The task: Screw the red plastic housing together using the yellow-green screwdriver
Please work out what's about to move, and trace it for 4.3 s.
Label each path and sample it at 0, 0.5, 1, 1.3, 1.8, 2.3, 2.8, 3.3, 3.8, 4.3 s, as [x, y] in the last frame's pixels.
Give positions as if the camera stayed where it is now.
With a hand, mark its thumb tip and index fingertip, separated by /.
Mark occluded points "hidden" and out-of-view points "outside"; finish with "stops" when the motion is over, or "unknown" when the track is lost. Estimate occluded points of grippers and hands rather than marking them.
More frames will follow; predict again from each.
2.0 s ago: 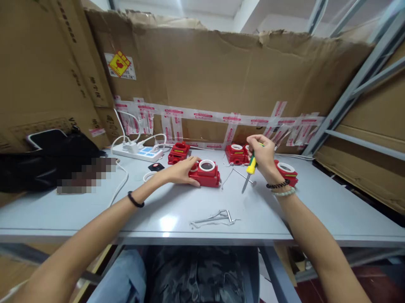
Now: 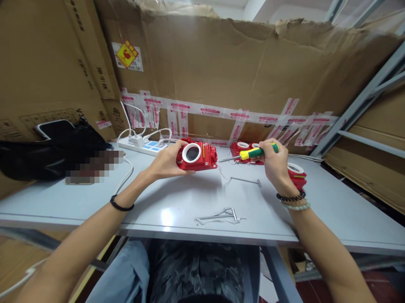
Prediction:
red plastic housing with white ring: [197, 157] [197, 155] [193, 154] [193, 154] [194, 156] [196, 156] [205, 159] [207, 162] [201, 160] [200, 160]
yellow-green screwdriver: [246, 155] [246, 154] [241, 154] [240, 155] [240, 160] [260, 165] [249, 181] [250, 179] [260, 178] [275, 201]
metal T-shaped rod with string: [246, 180] [246, 180] [246, 180] [246, 180] [246, 180] [246, 180] [246, 180] [245, 180] [244, 180] [252, 205]
left hand: [193, 172]/[190, 147] [193, 172]/[190, 147] [191, 170]/[188, 146] [190, 169]/[187, 145] [191, 171]/[188, 148] [193, 171]/[189, 147] [200, 172]/[197, 148] [201, 173]/[199, 150] [196, 171]/[194, 150] [194, 172]/[193, 151]
right hand: [260, 142]/[262, 148] [259, 142]/[261, 147] [255, 140]/[254, 153] [251, 156]/[251, 146] [246, 152]/[248, 152] [260, 143]/[270, 140] [225, 166]/[227, 171] [230, 171]/[229, 171] [255, 183]/[249, 179] [264, 208]/[257, 206]

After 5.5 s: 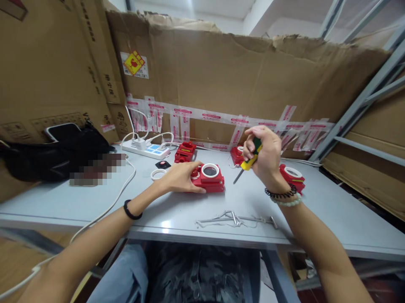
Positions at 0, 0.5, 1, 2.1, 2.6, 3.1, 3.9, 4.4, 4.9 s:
yellow-green screwdriver: [248, 162] [237, 168] [237, 168] [234, 167] stops
left hand: [206, 192]/[203, 170] [214, 193]/[212, 171] [216, 191]/[210, 174] [214, 173]/[215, 168] unknown
right hand: [253, 128]/[251, 137] [241, 136]/[242, 150] [239, 137]/[240, 151] [232, 141]/[233, 152] [230, 145]/[233, 151] [226, 145]/[235, 153] [226, 149]/[233, 156] [228, 158]/[230, 157] [231, 163]/[233, 162]

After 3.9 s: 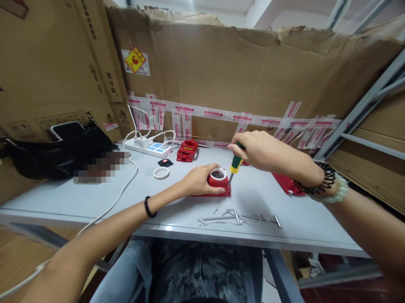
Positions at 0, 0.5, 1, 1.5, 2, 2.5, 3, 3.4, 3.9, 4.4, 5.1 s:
right hand: [230, 147]/[237, 153] [232, 155]/[234, 155] [235, 160]/[237, 160] [230, 153]/[235, 147] [231, 166]/[223, 149] [232, 157]/[238, 152] [237, 152]/[236, 146] [238, 156]/[233, 145] [230, 154]/[235, 142] [237, 152]/[237, 142] [232, 152]/[239, 140]

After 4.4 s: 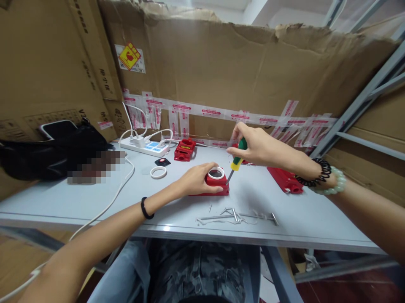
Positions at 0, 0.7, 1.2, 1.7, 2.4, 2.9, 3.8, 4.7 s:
yellow-green screwdriver: [237, 162] [235, 159] [235, 159] [239, 155] [243, 154] [246, 149] [236, 150] [234, 155]
left hand: [222, 190]/[221, 169] [221, 189]/[221, 169] [222, 189]/[222, 169] [222, 189]/[221, 168] [225, 217]/[220, 210] [210, 202]/[213, 203] [217, 193]/[220, 171] [216, 193]/[220, 172]
right hand: [235, 151]/[235, 141] [230, 151]/[237, 139] [232, 152]/[239, 138] [233, 145]/[237, 134] [237, 145]/[242, 135] [244, 135]/[250, 126] [234, 140]/[236, 133] [228, 140]/[238, 141]

